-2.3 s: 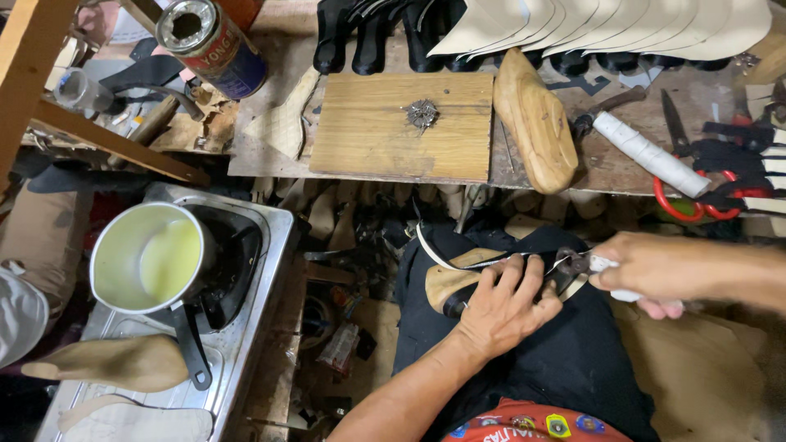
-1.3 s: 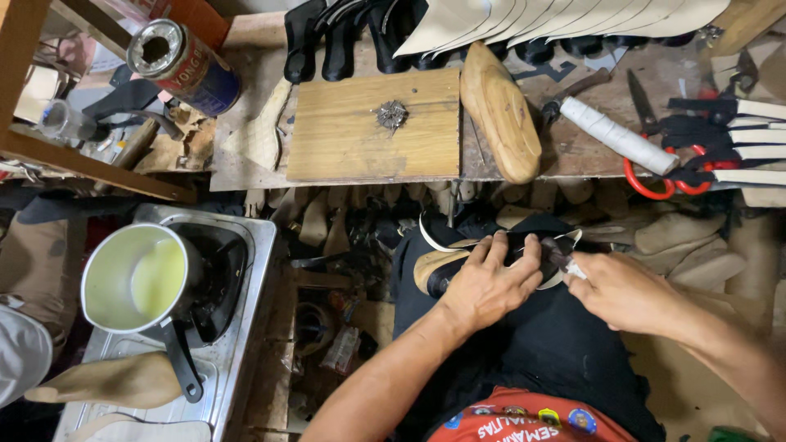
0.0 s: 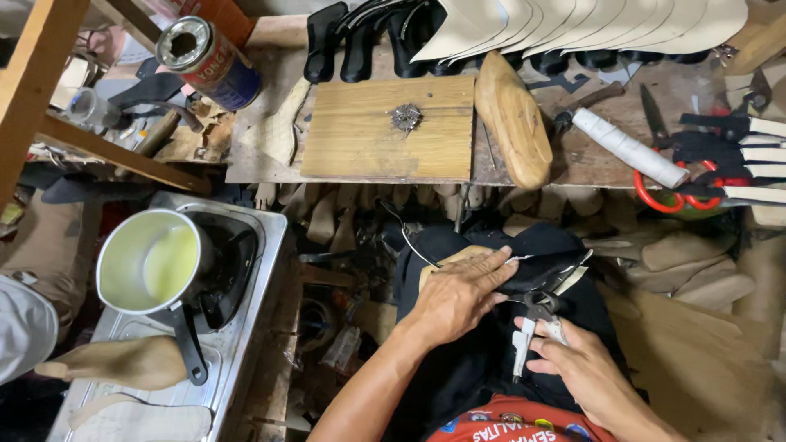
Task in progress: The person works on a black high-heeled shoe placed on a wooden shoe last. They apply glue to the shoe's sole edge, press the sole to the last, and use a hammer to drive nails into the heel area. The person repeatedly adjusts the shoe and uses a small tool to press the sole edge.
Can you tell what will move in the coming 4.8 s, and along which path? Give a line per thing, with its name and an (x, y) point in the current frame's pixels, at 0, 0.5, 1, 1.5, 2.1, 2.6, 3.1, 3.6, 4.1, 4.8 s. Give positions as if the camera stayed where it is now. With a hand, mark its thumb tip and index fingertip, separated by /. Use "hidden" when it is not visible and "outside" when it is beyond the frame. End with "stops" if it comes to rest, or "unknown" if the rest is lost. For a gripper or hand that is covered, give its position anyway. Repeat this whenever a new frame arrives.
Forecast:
black shoe on a wooden last: (506, 273) (503, 289) (503, 283) (506, 277) (503, 274) (513, 270) (507, 269) (506, 267) (510, 266) (495, 267)
lasting pliers with white-wrapped handles: (537, 327) (560, 338) (550, 324) (549, 331) (569, 317) (565, 299) (563, 287) (567, 302) (574, 309) (540, 324)
left hand: (500, 302)/(512, 265) (511, 317)/(525, 284) (522, 307)/(527, 273) (515, 301)/(528, 262) (530, 291)/(527, 251) (524, 274)/(527, 236) (496, 268)/(511, 240) (487, 262)/(503, 241) (525, 288)/(525, 250) (453, 286)/(447, 254)
right hand: (536, 333)/(516, 313) (559, 350)/(554, 314) (554, 342)/(558, 314) (544, 329)/(531, 321) (566, 328)/(571, 324) (565, 297)/(565, 301) (550, 286)/(555, 300) (547, 300)/(556, 296) (568, 311)/(564, 301) (534, 332)/(524, 322)

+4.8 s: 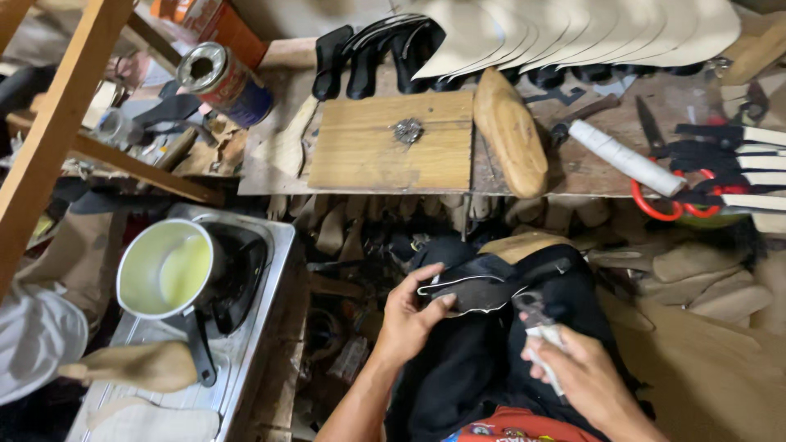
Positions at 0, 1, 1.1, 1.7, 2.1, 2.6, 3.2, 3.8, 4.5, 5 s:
black shoe on a wooden last: (494, 276) (509, 298) (509, 298) (496, 287) (502, 279) (505, 281) (504, 273) (503, 279) stops
lasting pliers with white-wrapped handles: (542, 334) (529, 382) (535, 378) (508, 351) (506, 352) (523, 360) (521, 340) (512, 324) (531, 328) (505, 335)
left hand: (453, 296)/(447, 264) (472, 354)/(478, 324) (473, 356)/(480, 326) (455, 330)/(461, 300) (476, 323)/(475, 290) (479, 333)/(482, 300) (483, 317)/(480, 293) (472, 308)/(470, 283) (466, 309)/(468, 282) (460, 314)/(467, 281)
right hand: (536, 342)/(526, 333) (527, 387)/(515, 371) (531, 389)/(519, 365) (504, 359)/(504, 336) (506, 366)/(504, 340) (526, 362)/(512, 356) (526, 352)/(530, 352) (517, 334)/(521, 330) (514, 330)/(518, 326) (499, 334)/(509, 332)

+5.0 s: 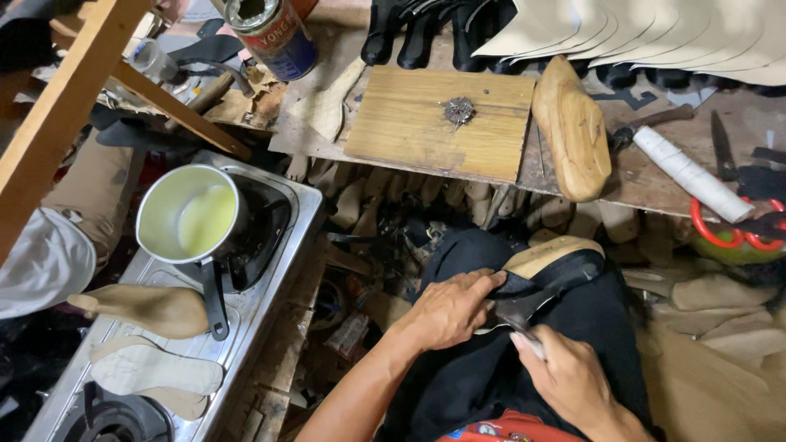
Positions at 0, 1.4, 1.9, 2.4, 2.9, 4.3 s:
black shoe on a wooden last: (531, 281) (538, 292) (521, 318) (543, 321) (586, 329) (591, 349)
lasting pliers with white-wrapped handles: (528, 338) (584, 405) (609, 349) (619, 346) (610, 341) (640, 361)
left hand: (485, 308)/(498, 277) (477, 257)/(490, 245) (468, 273)/(492, 236) (557, 318)/(536, 271) (597, 344)/(578, 284) (594, 336)/(587, 289)
right hand: (522, 335)/(533, 335) (557, 361)/(585, 357) (587, 349)/(579, 323) (604, 357)/(598, 346) (655, 371)/(616, 316) (633, 373)/(621, 328)

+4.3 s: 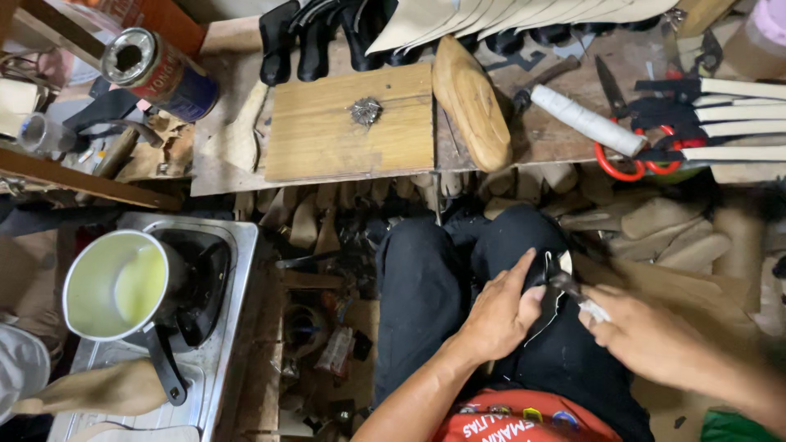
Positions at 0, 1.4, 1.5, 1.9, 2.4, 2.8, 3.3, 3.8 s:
black shoe on a wooden last: (540, 307) (550, 312) (540, 311) (554, 313) (559, 316) (553, 316) stops
lasting pliers with white-wrapped handles: (587, 304) (590, 298) (581, 299) (597, 300) (604, 302) (582, 313) (581, 316) (601, 320)
left hand: (539, 294)/(526, 251) (546, 282)/(540, 246) (542, 276)/(540, 244) (554, 280)/(550, 247) (563, 287)/(555, 254) (552, 277)/(551, 258) (556, 279)/(557, 262) (562, 290)/(557, 268)
right hand: (584, 318)/(565, 279) (604, 316)/(586, 276) (595, 318)/(583, 277) (607, 318)/(589, 275) (605, 319)/(598, 279) (581, 324)/(585, 276) (579, 333)/(586, 286) (592, 333)/(597, 326)

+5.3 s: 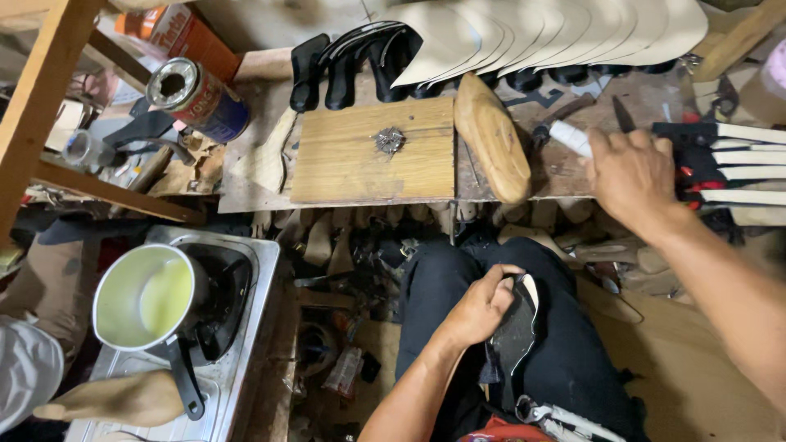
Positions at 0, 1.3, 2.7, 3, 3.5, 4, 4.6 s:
lasting pliers with white-wrapped handles: (565, 420) (565, 420) (565, 420) hidden hidden hidden (551, 431)
hammer with white-wrapped handle: (592, 149) (564, 321) (602, 170) (589, 155) (605, 167) stops
bare wooden shoe last: (493, 138) (493, 138) (493, 138) (493, 138) (436, 140) (333, 166) (344, 171)
left hand: (508, 284)/(520, 273) (478, 249)/(530, 262) (526, 284)/(515, 267) (518, 276)/(514, 268) (516, 271)/(518, 267) (512, 277)/(515, 266) (496, 277)/(520, 274)
right hand: (575, 157)/(583, 124) (558, 337)/(573, 313) (600, 197)/(611, 152) (568, 169)/(580, 135) (440, 159)/(459, 140) (347, 199)/(352, 156) (553, 436)/(539, 398)

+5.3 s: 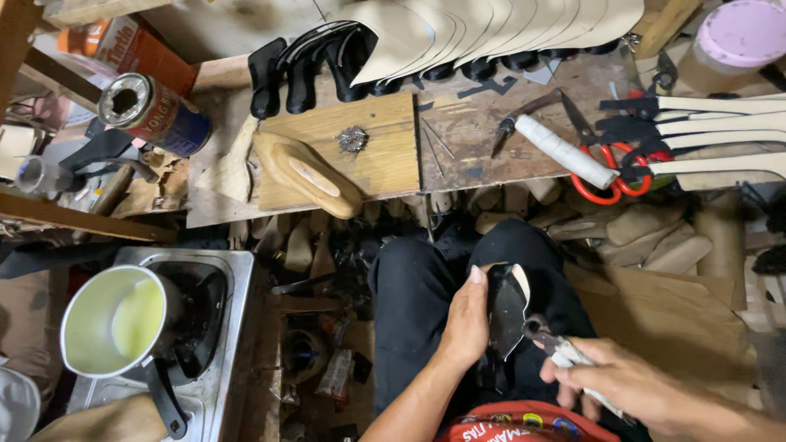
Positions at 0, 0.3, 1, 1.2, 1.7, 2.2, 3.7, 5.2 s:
black shoe on a wooden last: (506, 319) (530, 324) (530, 320) (526, 319) (502, 315) (483, 300) (491, 311) (459, 281)
lasting pliers with white-wrapped handles: (567, 357) (584, 346) (582, 359) (580, 348) (551, 310) (413, 163) (539, 300) (480, 266)
left hand: (476, 270)/(504, 269) (509, 284)/(526, 278) (508, 282)/(527, 279) (510, 284)/(523, 279) (492, 267)/(504, 283) (464, 249)/(483, 252) (495, 300)/(484, 268) (428, 270)/(431, 231)
right hand: (556, 373)/(556, 375) (591, 359)/(577, 354) (582, 367)/(580, 371) (572, 357)/(586, 366) (556, 323)/(570, 327) (450, 174)/(455, 168) (550, 309)/(543, 307) (524, 281)/(481, 232)

